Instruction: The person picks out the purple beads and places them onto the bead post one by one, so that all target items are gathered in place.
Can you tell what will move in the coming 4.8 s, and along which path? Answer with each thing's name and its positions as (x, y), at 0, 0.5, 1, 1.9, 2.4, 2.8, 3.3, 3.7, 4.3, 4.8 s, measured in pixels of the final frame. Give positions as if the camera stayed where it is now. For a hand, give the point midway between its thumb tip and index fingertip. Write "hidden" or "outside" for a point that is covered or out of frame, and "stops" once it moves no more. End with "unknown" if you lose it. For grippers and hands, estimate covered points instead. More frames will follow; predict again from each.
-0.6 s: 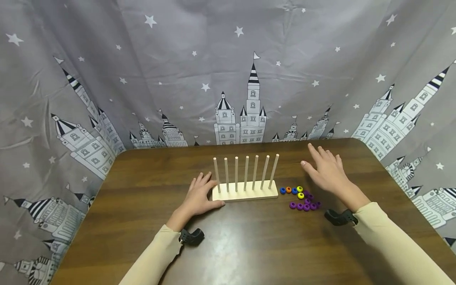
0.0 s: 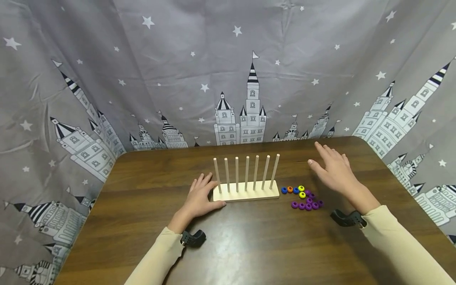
purple bead: (321, 203) (321, 203) (321, 203) (321, 203) (320, 202) (320, 202) (321, 199) (321, 194) (310, 176) (303, 168)
right hand: (303, 151) (306, 166) (305, 187) (310, 203) (309, 203) (310, 202) (310, 200) (310, 194) (299, 178) (291, 170)

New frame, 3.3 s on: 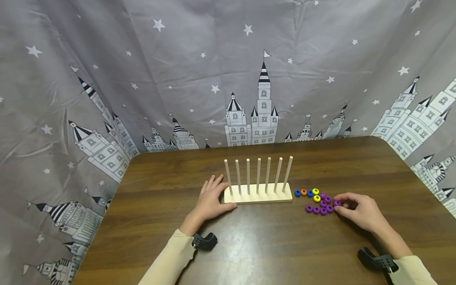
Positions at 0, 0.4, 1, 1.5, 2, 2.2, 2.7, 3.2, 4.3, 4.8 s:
purple bead: (338, 203) (337, 198) (326, 179) (318, 170) (306, 158) (301, 149) (278, 144) (251, 146) (227, 157) (227, 159)
right hand: (325, 204) (325, 198) (314, 181) (305, 172) (295, 161) (289, 153) (267, 147) (241, 150) (217, 160) (216, 163)

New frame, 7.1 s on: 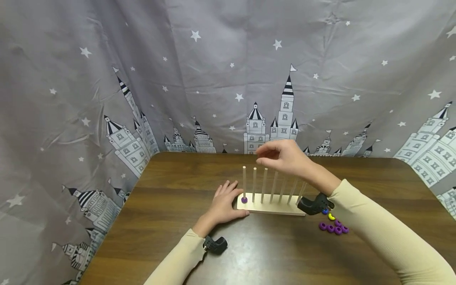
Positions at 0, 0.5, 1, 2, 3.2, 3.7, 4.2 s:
right hand: (250, 159) (303, 161) (334, 193) (338, 223) (334, 227) stops

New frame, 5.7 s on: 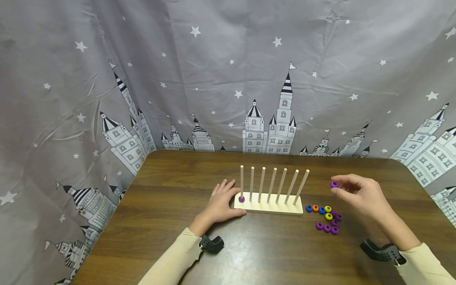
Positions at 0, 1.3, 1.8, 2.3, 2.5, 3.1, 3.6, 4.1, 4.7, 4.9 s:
purple bead: (334, 184) (308, 155) (305, 154) (293, 153) (287, 152) (261, 154) (250, 157) (244, 162) (243, 164) (243, 165)
right hand: (323, 186) (297, 157) (294, 156) (281, 154) (275, 154) (250, 156) (240, 160) (234, 164) (233, 166) (232, 168)

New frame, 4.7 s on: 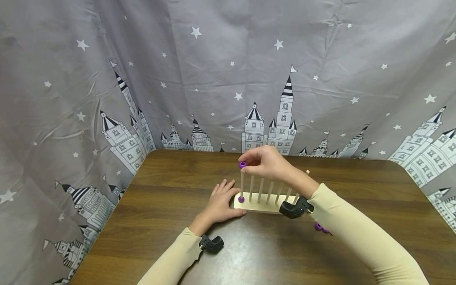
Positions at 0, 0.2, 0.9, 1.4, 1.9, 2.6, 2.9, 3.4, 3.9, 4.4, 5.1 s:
purple bead: (243, 165) (243, 166) (242, 169) (242, 169) (241, 196) stops
right hand: (233, 166) (233, 168) (232, 172) (232, 172) (233, 171) (242, 160) (270, 153) (312, 163) (333, 184) (335, 202) (328, 214)

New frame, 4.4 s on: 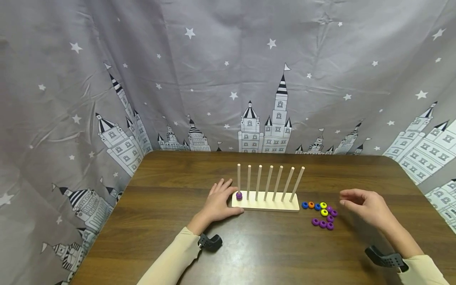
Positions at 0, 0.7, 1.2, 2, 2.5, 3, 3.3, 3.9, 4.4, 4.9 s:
purple bead: (334, 213) (334, 213) (334, 213) (336, 212) (337, 208) (337, 208) (337, 200) (327, 175) (311, 158) (289, 151)
right hand: (331, 198) (325, 210) (322, 212) (323, 212) (324, 208) (324, 207) (325, 199) (315, 176) (298, 160) (276, 153)

